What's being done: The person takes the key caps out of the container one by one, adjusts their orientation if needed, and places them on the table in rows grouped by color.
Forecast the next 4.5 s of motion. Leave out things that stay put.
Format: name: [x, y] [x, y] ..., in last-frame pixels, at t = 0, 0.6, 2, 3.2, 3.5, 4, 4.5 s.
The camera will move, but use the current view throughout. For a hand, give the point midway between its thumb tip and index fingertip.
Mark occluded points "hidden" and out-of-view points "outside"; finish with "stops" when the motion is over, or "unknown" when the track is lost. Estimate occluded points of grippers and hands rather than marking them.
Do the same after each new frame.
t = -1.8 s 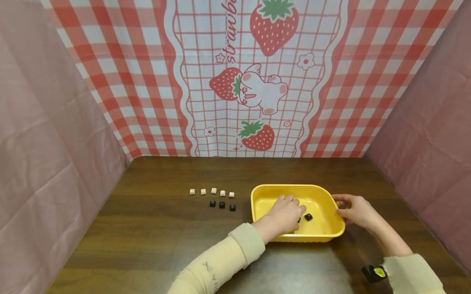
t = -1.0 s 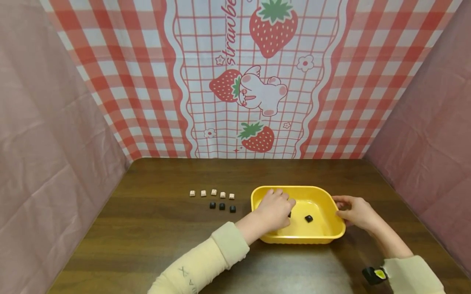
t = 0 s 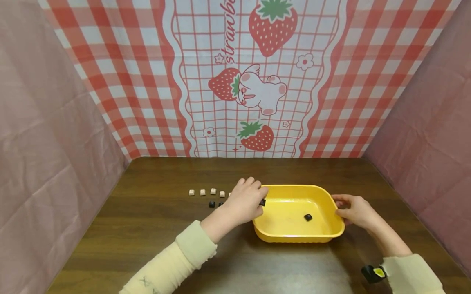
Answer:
black key cap: [263, 203] [239, 199] [202, 203] hidden hidden [202, 203] [202, 203]
left hand: [267, 201] [242, 200] [207, 203] [218, 198] [228, 194] [250, 192] [273, 197]

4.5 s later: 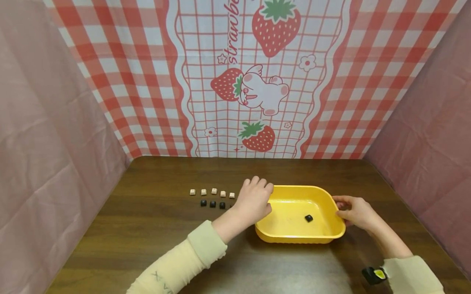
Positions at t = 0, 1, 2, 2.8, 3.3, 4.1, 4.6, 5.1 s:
black key cap: [309, 218] [309, 218] [310, 218] [306, 217] [297, 212] [275, 203] [253, 201] [227, 197]
left hand: [274, 197] [311, 210] [312, 218] [310, 215] [301, 212] [279, 204] [257, 202] [231, 198]

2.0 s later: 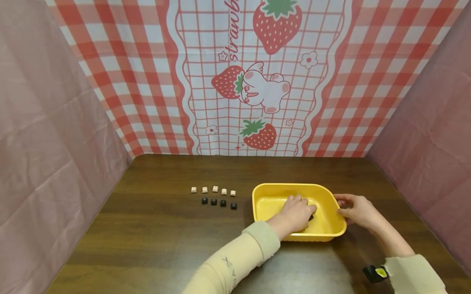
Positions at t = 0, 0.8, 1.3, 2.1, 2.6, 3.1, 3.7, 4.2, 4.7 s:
black key cap: [311, 216] [307, 215] [298, 211] [276, 201] [254, 199] [227, 195] [200, 197] [192, 198] [193, 199]
left hand: [313, 216] [311, 213] [302, 211] [280, 202] [258, 200] [232, 196] [206, 198] [198, 198] [198, 199]

